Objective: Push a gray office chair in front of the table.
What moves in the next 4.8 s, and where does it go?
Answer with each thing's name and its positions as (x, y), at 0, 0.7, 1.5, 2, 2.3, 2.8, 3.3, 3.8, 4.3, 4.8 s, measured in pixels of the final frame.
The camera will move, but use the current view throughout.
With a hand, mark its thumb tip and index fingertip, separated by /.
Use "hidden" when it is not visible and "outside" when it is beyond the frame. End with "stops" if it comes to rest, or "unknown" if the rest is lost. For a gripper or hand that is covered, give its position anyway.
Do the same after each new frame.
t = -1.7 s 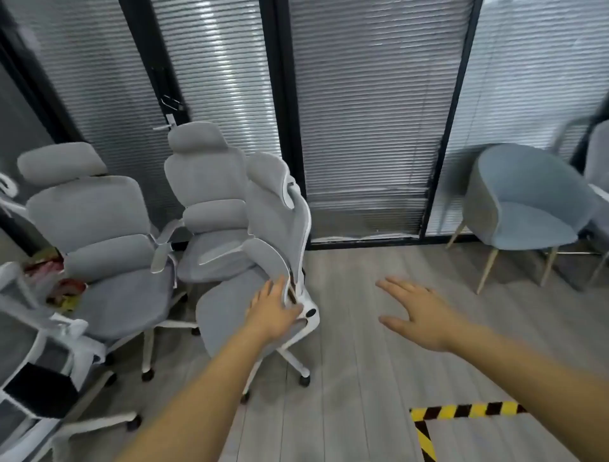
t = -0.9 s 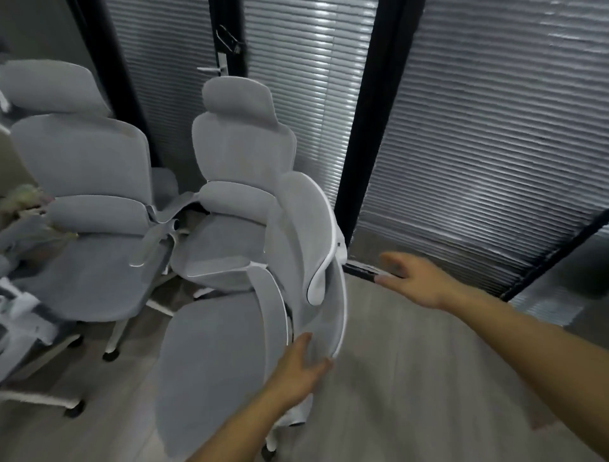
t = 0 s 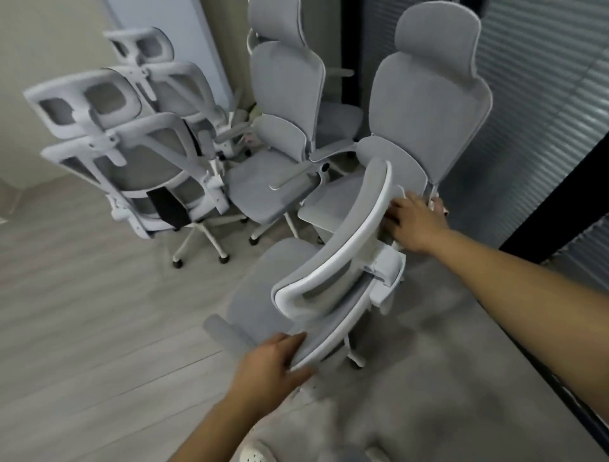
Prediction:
gray office chair with white frame: (319, 286) (307, 318) (243, 406) outside outside outside outside hidden hidden hidden
left hand: (315, 363)/(308, 327) (212, 396)/(222, 357) outside/(101, 420) outside outside outside outside unknown
right hand: (385, 220)/(385, 217) (362, 303)/(368, 301) outside outside outside outside outside unknown

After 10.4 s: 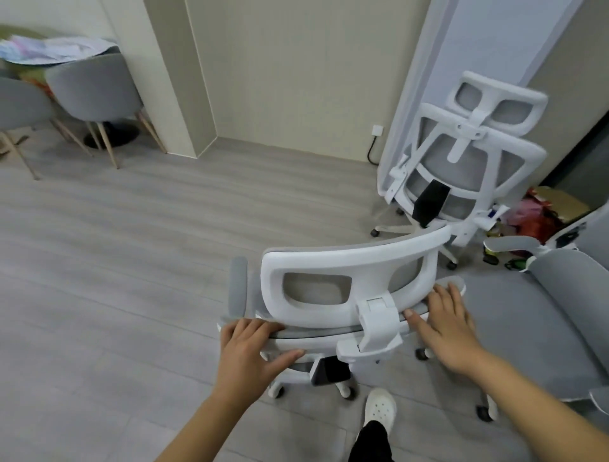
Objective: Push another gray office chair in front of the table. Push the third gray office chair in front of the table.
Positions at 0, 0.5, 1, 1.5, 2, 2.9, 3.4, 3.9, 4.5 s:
gray office chair with white frame: (347, 319) (93, 391) outside outside hidden hidden hidden hidden hidden
left hand: (303, 351)/(286, 331) (52, 450)/(24, 438) outside unknown
right hand: (410, 310)/(420, 291) (185, 349)/(219, 318) outside outside unknown

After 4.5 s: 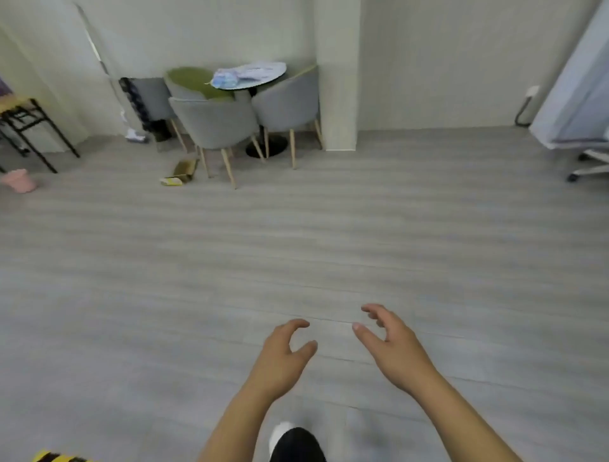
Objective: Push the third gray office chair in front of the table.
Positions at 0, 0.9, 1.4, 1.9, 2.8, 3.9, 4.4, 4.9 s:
gray office chair with white frame: (592, 162) (592, 162) (592, 162) (592, 162) (592, 162) outside outside outside
left hand: (315, 337)/(311, 318) (461, 179)/(465, 174) (533, 149)/(537, 144) outside outside outside outside outside
right hand: (355, 322)/(362, 304) (518, 200)/(530, 200) outside outside outside outside outside outside

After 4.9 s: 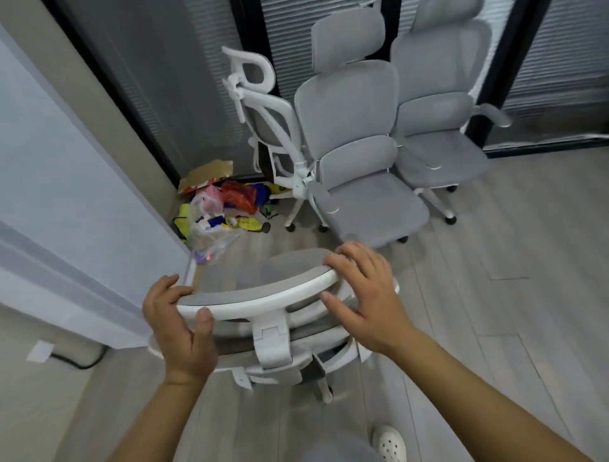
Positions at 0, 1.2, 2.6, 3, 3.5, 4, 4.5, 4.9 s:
gray office chair with white frame: (276, 324) outside outside outside outside outside hidden hidden
left hand: (201, 298)/(193, 289) outside outside outside outside outside outside unknown
right hand: (324, 292)/(325, 266) outside outside outside outside unknown

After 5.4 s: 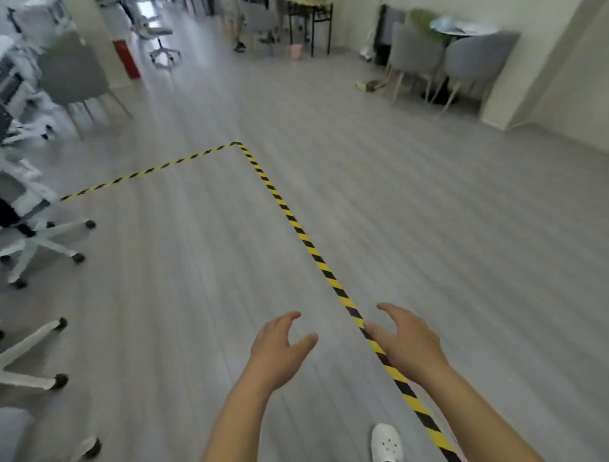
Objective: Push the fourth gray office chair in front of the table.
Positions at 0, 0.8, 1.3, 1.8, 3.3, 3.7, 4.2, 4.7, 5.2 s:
left hand: (315, 329)/(301, 307) outside outside outside unknown
right hand: (367, 317)/(376, 301) outside outside outside unknown

